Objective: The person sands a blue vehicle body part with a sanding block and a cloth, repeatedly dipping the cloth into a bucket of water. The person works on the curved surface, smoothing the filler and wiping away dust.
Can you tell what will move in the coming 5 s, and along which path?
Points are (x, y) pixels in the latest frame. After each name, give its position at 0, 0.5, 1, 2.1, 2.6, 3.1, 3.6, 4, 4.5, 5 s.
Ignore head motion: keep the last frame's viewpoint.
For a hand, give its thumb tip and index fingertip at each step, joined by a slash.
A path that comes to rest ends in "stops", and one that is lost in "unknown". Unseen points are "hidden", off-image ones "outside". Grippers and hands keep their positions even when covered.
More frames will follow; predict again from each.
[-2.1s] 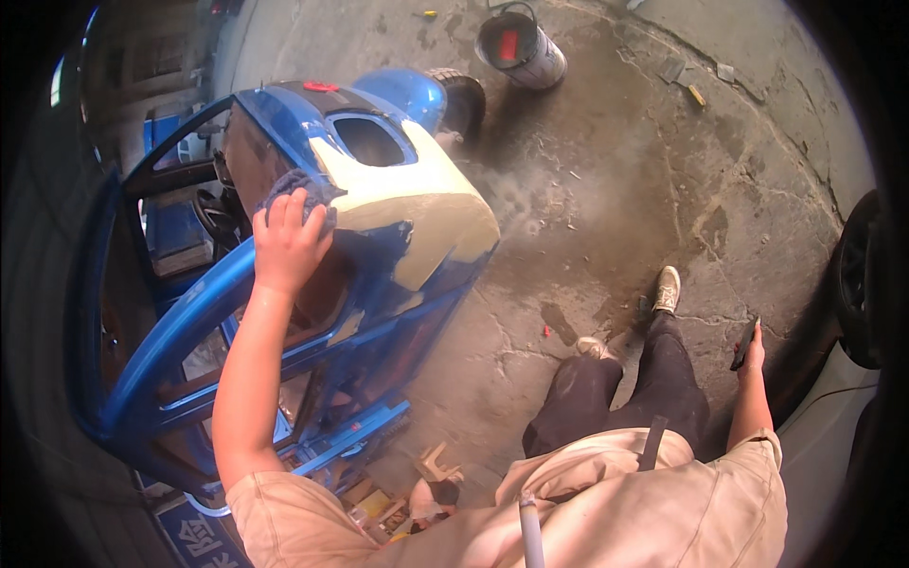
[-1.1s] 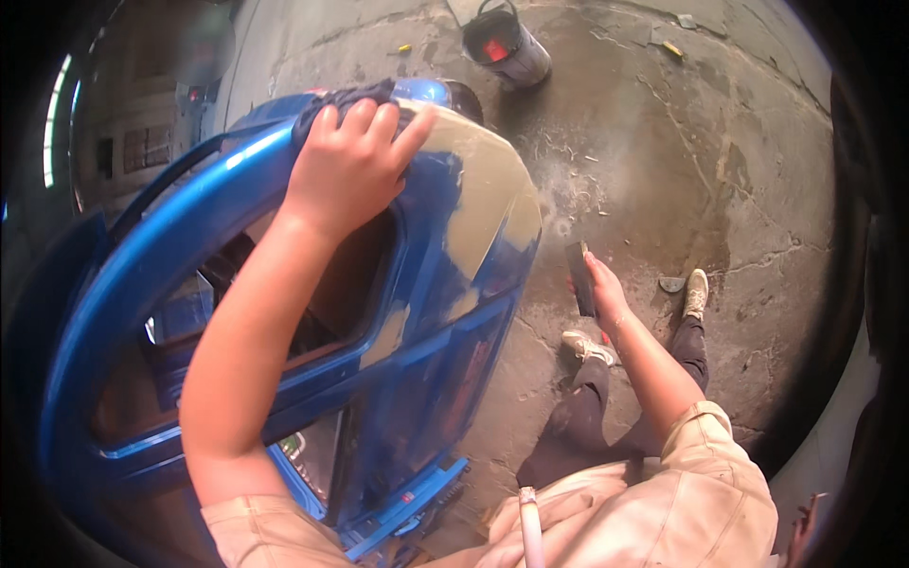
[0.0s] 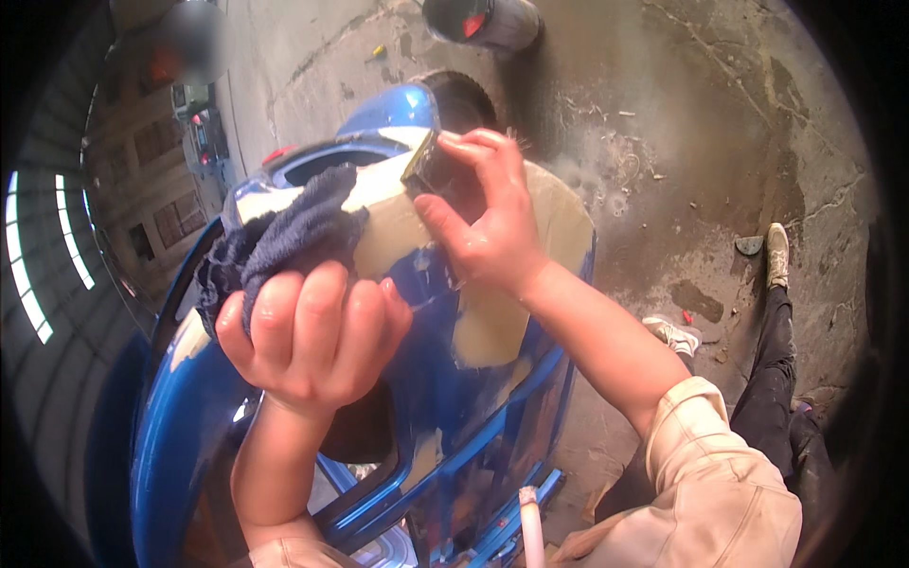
dark sanding block: (438, 170) (452, 207) (487, 231) (497, 249) (448, 204) (440, 179) (504, 217) (501, 208) (453, 203) (440, 201)
left hand: (370, 284)/(362, 295) (371, 296)/(362, 306) (374, 297)/(365, 304) (377, 299)/(366, 306) (380, 298)/(366, 306) (381, 295)/(370, 303) (383, 297)/(372, 302) (381, 300)/(370, 307) (379, 298)/(366, 308) (371, 294)/(360, 305)
right hand: (430, 211)/(453, 146) (440, 240)/(454, 178) (460, 259)/(472, 198) (470, 273)/(484, 216) (427, 249)/(447, 183) (434, 224)/(451, 160) (476, 246)/(497, 192) (469, 246)/(481, 186) (442, 240)/(458, 175) (426, 232)/(444, 173)

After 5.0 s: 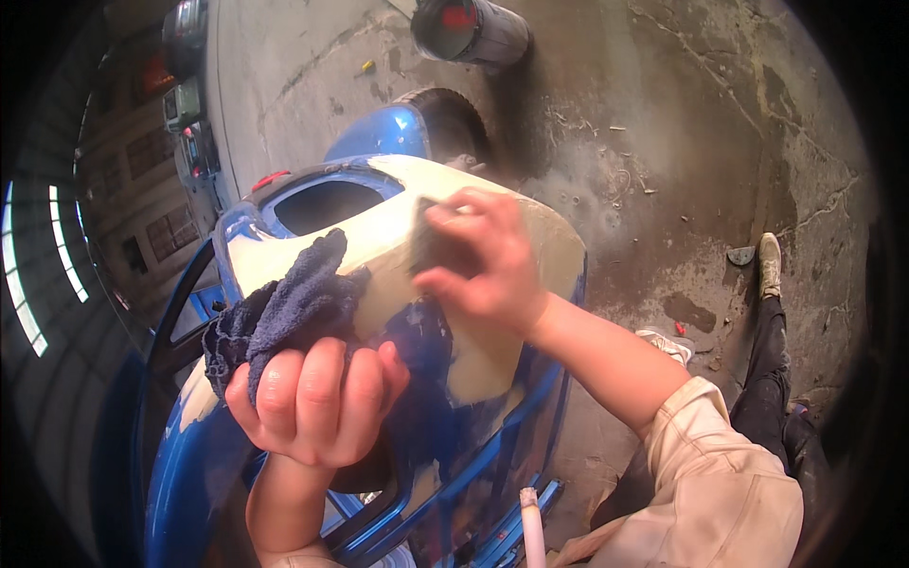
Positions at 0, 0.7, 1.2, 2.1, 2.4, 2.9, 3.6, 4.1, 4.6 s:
dark blue cloth: (284, 310) (284, 306) (281, 299) (268, 253) (280, 248) (346, 235) (383, 259) (394, 252) (399, 248)
dark sanding block: (439, 243) (411, 242) (467, 223) (510, 238) (479, 225) (533, 210) (477, 239) (536, 203) (530, 206)
left hand: (373, 348)/(363, 360) (374, 337)/(359, 355) (365, 326)/(360, 313) (382, 203)/(352, 203) (382, 214)/(353, 209) (396, 238)/(367, 225) (398, 267)/(383, 250) (402, 256)/(383, 242) (403, 257)/(386, 241)
right hand: (425, 274)/(443, 214) (397, 264)/(427, 211) (438, 242)/(470, 200) (479, 245)/(510, 211) (460, 233)/(487, 198) (506, 214)/(530, 197) (467, 250)/(495, 214) (507, 218)/(531, 195) (496, 224)/(525, 196)

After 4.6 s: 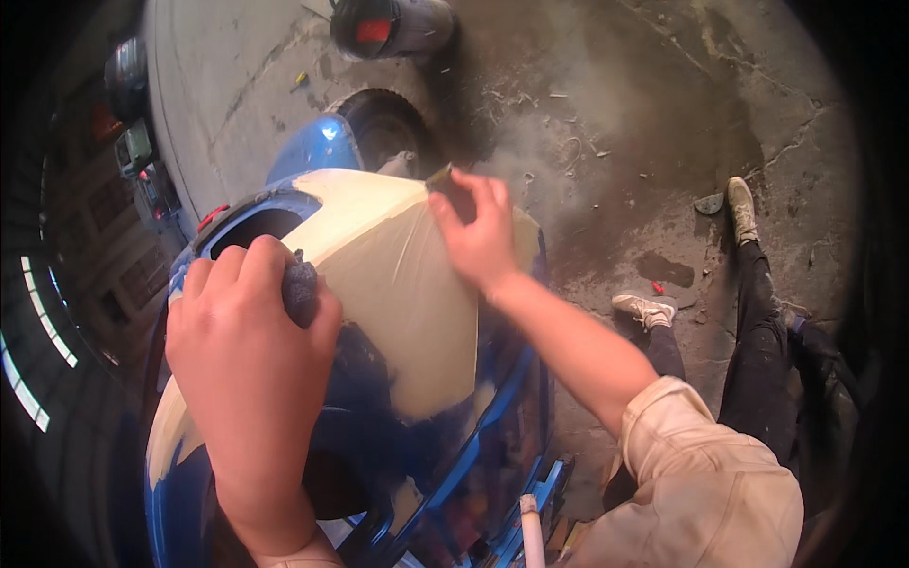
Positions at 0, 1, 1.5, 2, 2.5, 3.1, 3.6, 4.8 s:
dark blue cloth: (288, 288) (292, 302) (298, 304) (301, 301) (305, 307) (221, 320) (216, 335) (228, 348)
dark sanding block: (450, 195) (433, 308) (456, 192) (462, 183) (466, 266) (467, 205) (451, 176) (459, 174)
left hand: (297, 295)/(272, 285) (299, 299)/(275, 293) (304, 303)/(280, 293) (306, 301)/(283, 289) (308, 309)/(289, 288) (330, 339)/(318, 331) (347, 334)/(323, 349) (362, 362)/(329, 358)
right hand: (416, 223)/(444, 185) (411, 329)/(426, 275) (433, 223)/(454, 190) (444, 208)/(468, 183) (443, 267)/(466, 233) (445, 228)/(469, 200) (437, 206)/(462, 179) (436, 194)/(457, 166)

